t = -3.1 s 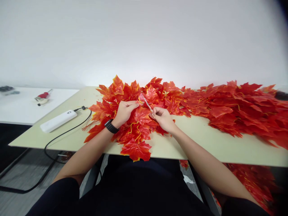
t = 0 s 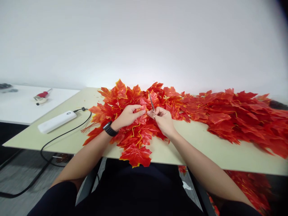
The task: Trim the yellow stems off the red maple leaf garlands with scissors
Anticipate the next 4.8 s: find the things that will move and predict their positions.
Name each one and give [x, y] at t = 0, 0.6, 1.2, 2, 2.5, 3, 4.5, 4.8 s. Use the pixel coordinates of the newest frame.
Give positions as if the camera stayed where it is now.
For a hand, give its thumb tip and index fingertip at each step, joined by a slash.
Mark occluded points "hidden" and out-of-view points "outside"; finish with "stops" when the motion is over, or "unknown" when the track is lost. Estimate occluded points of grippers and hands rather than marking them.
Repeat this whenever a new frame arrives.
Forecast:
small metal scissors: [153, 107] [149, 112] [149, 113] [156, 110] [160, 106] [162, 106] [162, 103] [150, 111]
left hand: [147, 111]/[145, 114] [143, 106]/[144, 106] [144, 107]/[144, 109] [148, 114]/[145, 103] [124, 97]/[130, 94] [130, 98]/[129, 98] [143, 105]/[138, 110] [142, 105]/[140, 108]
right hand: [147, 112]/[157, 117] [144, 120]/[156, 121] [144, 120]/[156, 122] [150, 117]/[157, 117] [152, 114]/[160, 116] [154, 113]/[161, 115] [155, 112]/[167, 115] [148, 119]/[160, 120]

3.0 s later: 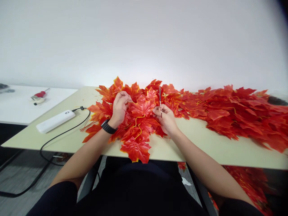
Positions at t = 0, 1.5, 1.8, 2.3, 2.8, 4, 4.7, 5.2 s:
small metal scissors: [161, 103] [160, 100] [149, 109] [149, 112] [148, 112] [147, 112] [147, 112] [156, 107]
left hand: [128, 96]/[127, 96] [142, 103]/[137, 108] [141, 102]/[139, 106] [142, 105]/[140, 108] [142, 105]/[141, 107] [141, 104]/[139, 107] [142, 105]/[141, 107] [144, 105]/[143, 107]
right hand: [153, 111]/[160, 112] [154, 109]/[166, 112] [147, 117]/[159, 117] [147, 119]/[159, 118] [146, 120]/[158, 120] [144, 119]/[155, 121] [144, 118]/[156, 121] [152, 110]/[160, 114]

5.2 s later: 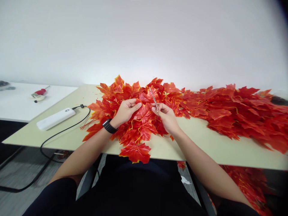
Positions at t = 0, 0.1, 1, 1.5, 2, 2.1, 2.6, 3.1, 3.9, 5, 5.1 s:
small metal scissors: [157, 106] [157, 106] [158, 104] [154, 105] [171, 98] [171, 98] [169, 98] [170, 98] [170, 97] [159, 101] [160, 99]
left hand: [144, 104]/[143, 106] [144, 104]/[144, 106] [143, 107]/[141, 102] [148, 116]/[148, 110] [146, 120]/[140, 121] [147, 119]/[138, 121] [147, 101]/[142, 89] [143, 78]/[143, 80] [149, 93]/[147, 92] [155, 109]/[156, 97] [154, 107]/[154, 104]
right hand: [152, 109]/[161, 113] [152, 110]/[160, 113] [154, 111]/[161, 112] [153, 112]/[160, 113] [161, 101]/[164, 108] [161, 101]/[164, 107] [159, 102]/[161, 110] [160, 101]/[162, 109] [162, 101]/[165, 110] [156, 110]/[163, 114] [157, 108]/[163, 113]

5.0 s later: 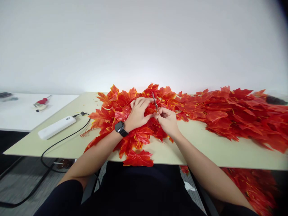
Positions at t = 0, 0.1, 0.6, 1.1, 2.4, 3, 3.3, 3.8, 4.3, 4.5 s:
small metal scissors: [156, 106] [158, 104] [163, 103] [152, 108] [150, 111] stops
left hand: [153, 113]/[154, 103] [152, 112]/[152, 109] [147, 105]/[142, 108] [147, 103]/[144, 107] [142, 101]/[141, 106] [142, 100]/[141, 107] [144, 101]/[143, 105] [145, 102]/[144, 108] stops
right hand: [154, 115]/[161, 118] [154, 113]/[161, 117] [156, 111]/[163, 117] [151, 113]/[160, 118] [149, 116]/[158, 119] stops

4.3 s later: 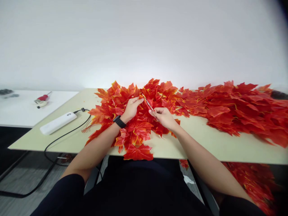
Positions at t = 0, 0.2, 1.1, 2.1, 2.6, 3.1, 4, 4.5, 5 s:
small metal scissors: [151, 107] [151, 107] [164, 99] [162, 98] [161, 100] [160, 100] [172, 96] [163, 97] [159, 100]
red maple leaf garland with yellow edges: [135, 119] [135, 119] [134, 118] [134, 118] [133, 117] [132, 117] [135, 113] stops
left hand: [145, 98]/[145, 103] [146, 99]/[145, 103] [140, 97]/[140, 92] [138, 96]/[142, 95] [122, 159]/[151, 152] [133, 151]/[146, 145] [146, 88]/[142, 93] [149, 104]/[144, 102] [149, 106]/[144, 107]
right hand: [148, 111]/[159, 116] [148, 111]/[159, 116] [159, 100]/[163, 110] [157, 101]/[163, 111] [156, 102]/[161, 112] [155, 102]/[161, 112] [166, 97]/[166, 107] [157, 102]/[163, 109] [154, 106]/[161, 110]

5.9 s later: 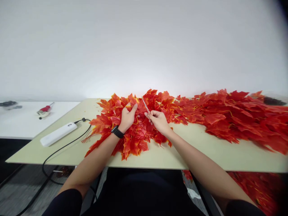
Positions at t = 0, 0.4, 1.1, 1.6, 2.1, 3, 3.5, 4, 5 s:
small metal scissors: [148, 110] [152, 106] [148, 109] [152, 110] [152, 111] [151, 111] [150, 111] stops
left hand: [138, 103]/[136, 109] [144, 95]/[143, 101] [142, 101]/[141, 105] [142, 103]/[139, 104] [143, 105]/[139, 107] [144, 106]/[140, 107] [142, 103]/[140, 104] [142, 103]/[141, 105] [144, 104]/[142, 108]
right hand: [144, 113]/[153, 120] [149, 109]/[158, 117] [147, 114]/[157, 118] [150, 115]/[161, 117] [151, 116]/[161, 117] [151, 116]/[162, 117] [148, 116]/[159, 118] [146, 117]/[156, 120] [146, 116]/[155, 121]

